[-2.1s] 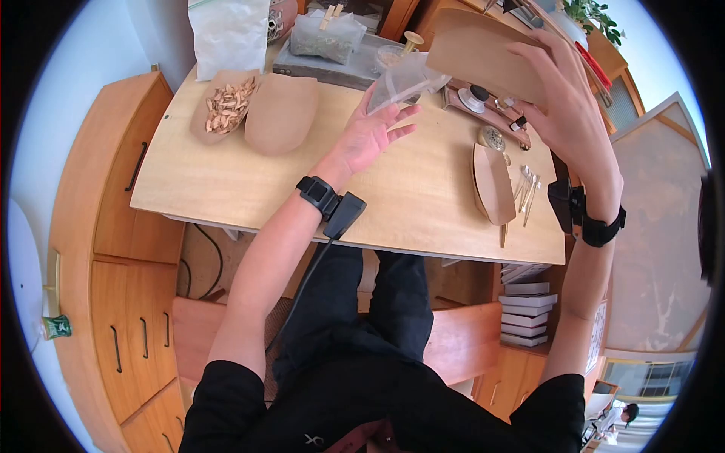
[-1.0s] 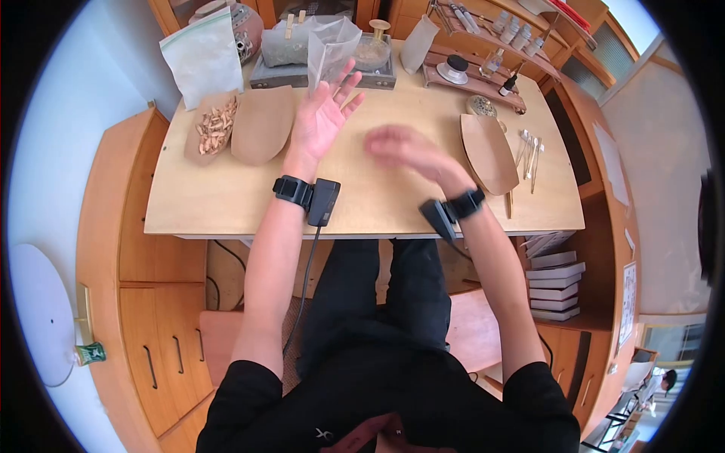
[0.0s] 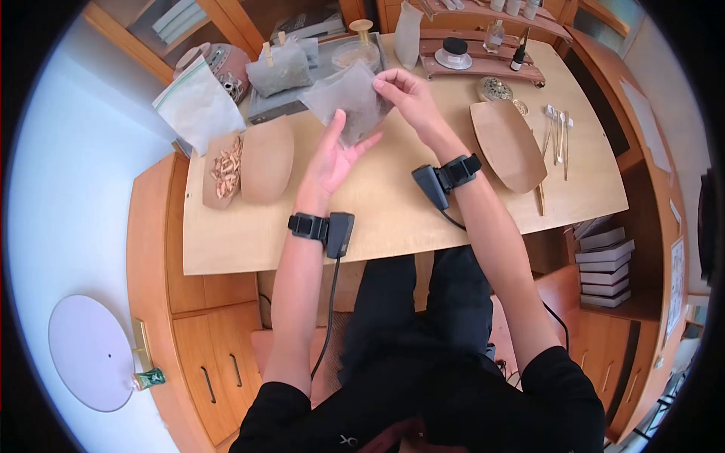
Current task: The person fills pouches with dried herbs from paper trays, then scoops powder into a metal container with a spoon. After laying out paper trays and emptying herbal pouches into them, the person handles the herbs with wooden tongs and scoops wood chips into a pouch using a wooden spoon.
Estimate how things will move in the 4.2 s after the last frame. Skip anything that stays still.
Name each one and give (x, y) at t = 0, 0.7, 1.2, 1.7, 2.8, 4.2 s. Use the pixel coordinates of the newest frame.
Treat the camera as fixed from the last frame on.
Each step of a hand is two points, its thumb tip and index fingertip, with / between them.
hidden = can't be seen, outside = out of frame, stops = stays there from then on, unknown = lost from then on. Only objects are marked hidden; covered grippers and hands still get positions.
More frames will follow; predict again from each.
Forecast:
translucent herb pouch: (349, 102) (350, 98) (337, 94) (352, 104) (357, 115) (347, 116)
left hand: (341, 109)/(362, 103) (340, 113)/(350, 105) (333, 113)/(339, 103) (336, 109)/(344, 100) (317, 107)/(335, 99) (310, 110)/(320, 105)
right hand: (375, 84)/(372, 84) (379, 85)/(377, 88) (370, 94)/(368, 100) (374, 88)/(367, 92) (382, 85)/(378, 89) (374, 90)/(375, 98)

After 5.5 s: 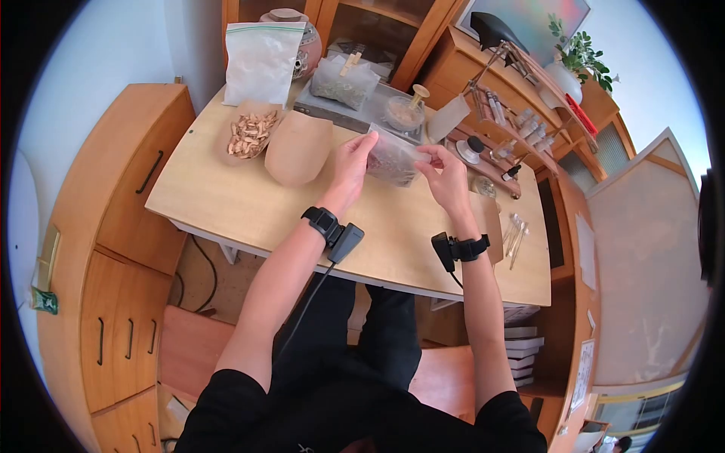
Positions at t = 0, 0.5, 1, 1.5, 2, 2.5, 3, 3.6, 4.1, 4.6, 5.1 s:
translucent herb pouch: (393, 156) (397, 159) (419, 135) (402, 132) (337, 77) (328, 82) (331, 90) stops
left hand: (372, 133)/(380, 139) (380, 134)/(385, 125) (396, 147)/(391, 132) (395, 149)/(396, 140) (381, 142)/(383, 136) (375, 144)/(381, 137) (374, 141)/(376, 134) (378, 144)/(380, 134) stops
right hand: (418, 164)/(420, 150) (427, 164)/(429, 159) (448, 144)/(449, 140) (429, 130)/(434, 124) (357, 69)/(361, 67) (348, 78)/(350, 69) (401, 100)/(403, 92) (420, 145)/(415, 139) (421, 147)/(417, 141) (425, 149)/(419, 143) (427, 151)/(422, 145)

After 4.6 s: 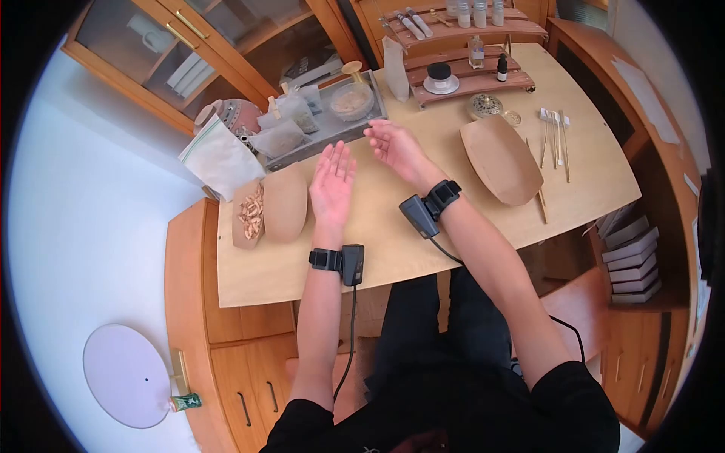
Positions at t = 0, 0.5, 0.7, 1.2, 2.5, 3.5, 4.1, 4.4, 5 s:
brown paper tray: (501, 160) (501, 160) (501, 160) (501, 160) (486, 155) (279, 202) stops
left hand: (325, 160)/(331, 143) (328, 159)/(333, 143) (330, 159)/(335, 143) (327, 160)/(333, 144) (325, 162)/(331, 148) (324, 163)/(334, 151) (339, 161)/(345, 150) stops
right hand: (376, 126)/(371, 122) (380, 125)/(373, 123) (381, 125)/(374, 124) (378, 126)/(372, 125) (512, 145)/(520, 148) (286, 191)/(304, 190) (356, 113)/(376, 79) (338, 122)/(357, 73) (330, 120)/(345, 75)

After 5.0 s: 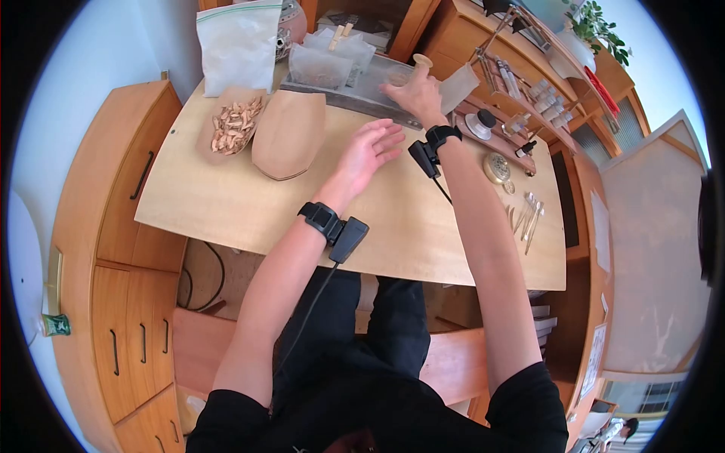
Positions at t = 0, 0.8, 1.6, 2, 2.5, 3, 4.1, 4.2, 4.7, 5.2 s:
clear bowl of powder: (400, 83) (474, 158) (463, 148) (466, 155) stops
perforated brass lid: (497, 166) (497, 166) (497, 166) (497, 166) (497, 166) (504, 179) (482, 194) stops
left hand: (385, 128)/(392, 122) (387, 132)/(395, 125) (386, 133)/(395, 126) (386, 133)/(396, 125) (386, 133)/(395, 125) (387, 133)/(396, 126) (409, 128)/(420, 119) (406, 130)/(418, 120) (386, 130)/(398, 115) (422, 117)/(432, 105)
right hand: (383, 89)/(422, 64) (459, 171)/(495, 142) (453, 163)/(487, 133) (508, 165)/(510, 161) (504, 164)/(508, 162) (509, 179)/(510, 177) (534, 243)/(535, 243) (536, 243)/(536, 244) (548, 245)/(546, 244) (542, 244)/(541, 243)

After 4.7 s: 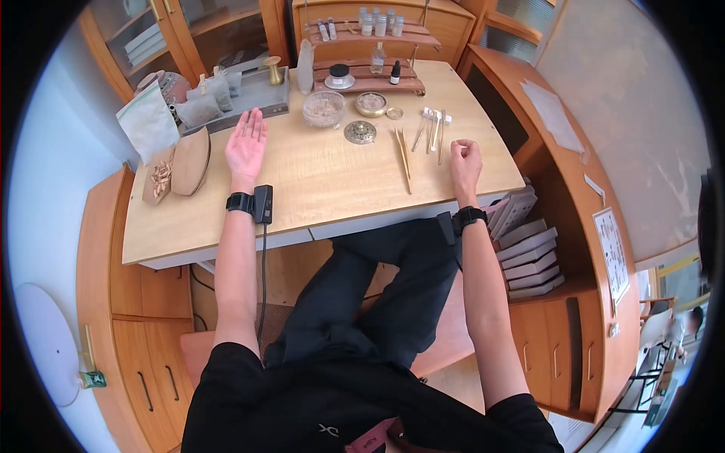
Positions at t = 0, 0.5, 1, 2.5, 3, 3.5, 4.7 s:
slender brass spoon: (436, 129) (436, 129) (436, 129) (436, 129) (436, 129) (414, 112) (395, 92)
left hand: (237, 127)/(246, 112) (251, 104)/(262, 90) (261, 96)/(275, 86) (264, 95)/(278, 86) (269, 95)/(282, 87) (283, 96)/(296, 93) (292, 94)/(306, 94)
right hand: (455, 143)/(458, 144) (449, 146)/(450, 146) (440, 146)/(443, 149) (436, 142)/(443, 147) (435, 142)/(442, 145) (416, 103)/(422, 105) (394, 80)/(399, 91)

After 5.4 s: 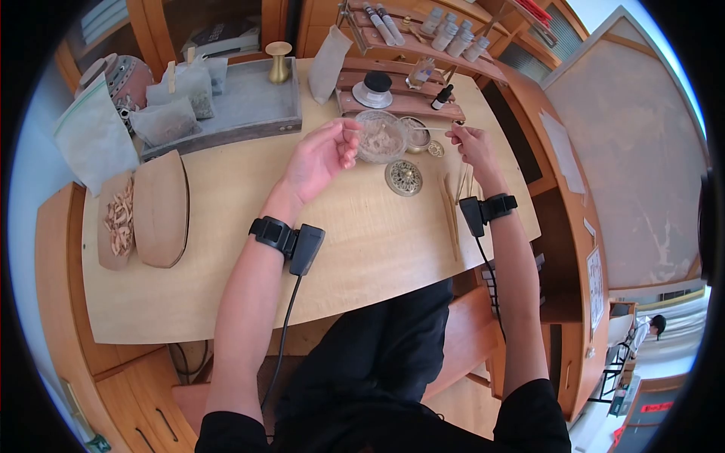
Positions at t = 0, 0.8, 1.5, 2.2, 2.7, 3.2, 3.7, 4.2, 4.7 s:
slender brass spoon: (426, 129) (413, 132) (436, 136) (434, 118) (441, 123) (434, 131) (436, 133) (433, 135) (440, 124)
left hand: (337, 125)/(357, 127) (318, 117)/(336, 116) stops
right hand: (454, 125)/(448, 137) (447, 124)/(440, 135) (459, 129)/(452, 141) (464, 119)/(452, 131) (470, 121)/(461, 132) (457, 128)/(452, 136) (458, 127)/(453, 136) (455, 130)/(449, 140) (467, 129)/(458, 136)

